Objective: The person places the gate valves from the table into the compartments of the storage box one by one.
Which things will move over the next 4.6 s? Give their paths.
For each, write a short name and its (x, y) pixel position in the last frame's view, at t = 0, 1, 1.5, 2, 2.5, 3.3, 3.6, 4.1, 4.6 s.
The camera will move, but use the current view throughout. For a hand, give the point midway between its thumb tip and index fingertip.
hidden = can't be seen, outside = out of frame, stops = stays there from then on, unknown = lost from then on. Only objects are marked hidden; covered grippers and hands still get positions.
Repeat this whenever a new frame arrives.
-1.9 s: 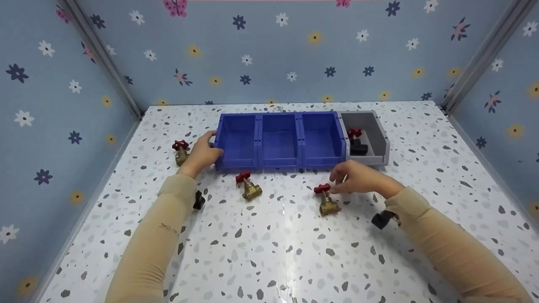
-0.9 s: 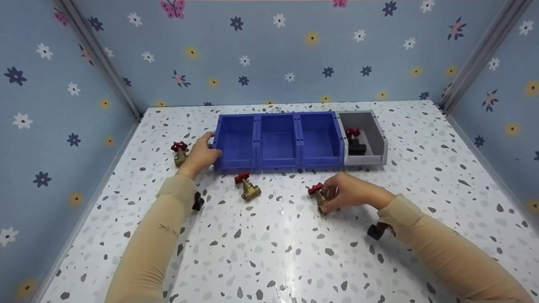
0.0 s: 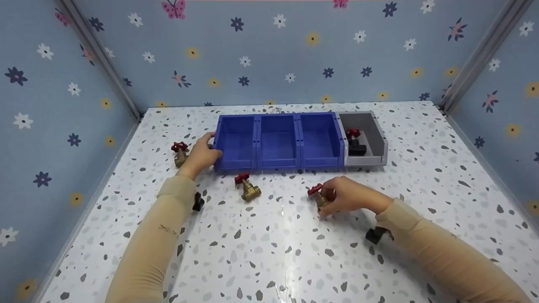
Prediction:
brass gate valve with red handwheel: (320, 199) (318, 199) (317, 197) (317, 195) (318, 187) (318, 174) (318, 171) (319, 165) (320, 157)
right hand: (317, 205) (315, 205) (313, 203) (313, 202) (313, 193) (311, 179) (312, 175) (311, 169) (312, 161)

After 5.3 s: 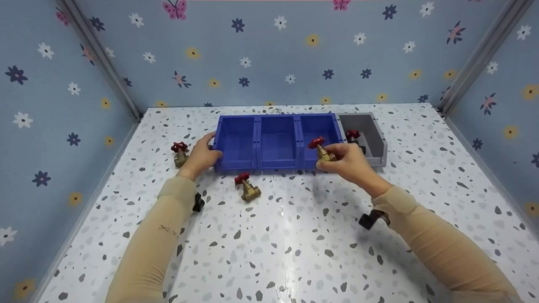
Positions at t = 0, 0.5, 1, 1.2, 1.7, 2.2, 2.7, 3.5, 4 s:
brass gate valve with red handwheel: (322, 152) (322, 149) (324, 143) (325, 141) (326, 138) (325, 133) (325, 127) (324, 122) (323, 120)
right hand: (313, 156) (313, 152) (315, 146) (315, 144) (316, 140) (315, 135) (314, 129) (313, 124) (312, 121)

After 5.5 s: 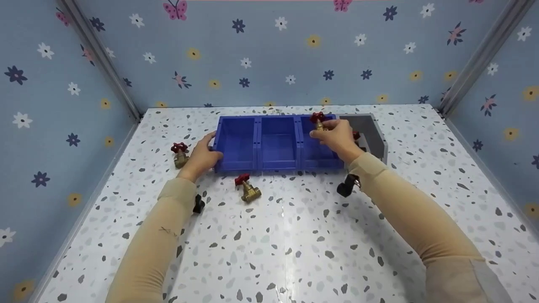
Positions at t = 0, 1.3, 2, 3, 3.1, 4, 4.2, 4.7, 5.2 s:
brass gate valve with red handwheel: (319, 125) (314, 133) (312, 135) (311, 144) stops
right hand: (310, 126) (304, 134) (304, 134) (305, 144) (305, 144) (304, 146) (304, 147) (303, 146) (307, 141)

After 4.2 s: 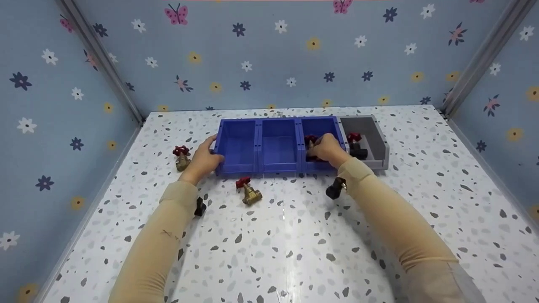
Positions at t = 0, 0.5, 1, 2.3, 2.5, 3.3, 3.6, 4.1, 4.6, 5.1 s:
right hand: (305, 149) (304, 149) (308, 143) (319, 125) (322, 123) (333, 117) (337, 116) (346, 114) (359, 114) (369, 116)

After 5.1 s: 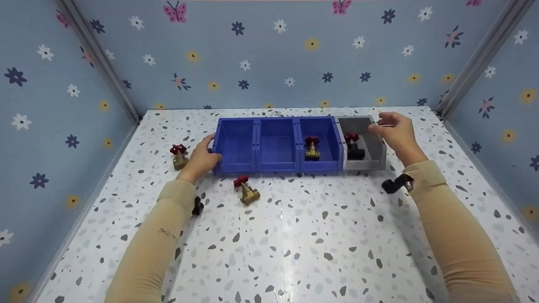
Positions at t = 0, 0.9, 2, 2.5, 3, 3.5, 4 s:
left hand: (212, 141) (212, 140) (210, 138) (207, 132) (203, 129) (195, 130) (186, 135)
right hand: (367, 117) (371, 128) (368, 136) stops

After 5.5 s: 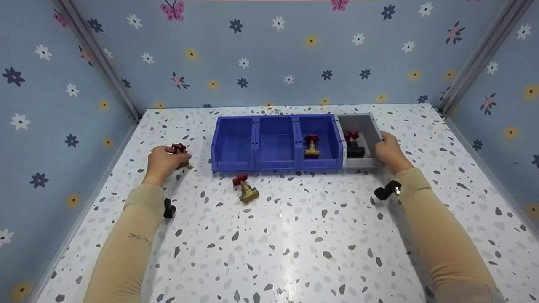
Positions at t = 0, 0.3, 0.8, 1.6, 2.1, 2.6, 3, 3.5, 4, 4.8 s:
brass gate valve with red handwheel: (180, 156) (179, 155) (180, 155) (179, 155) (178, 155) (173, 153) (174, 152) (178, 148) (183, 142) (188, 135)
left hand: (176, 150) (177, 153) (181, 157) (181, 159) (180, 160) (177, 155) (178, 154) (180, 149) (184, 142) (190, 135)

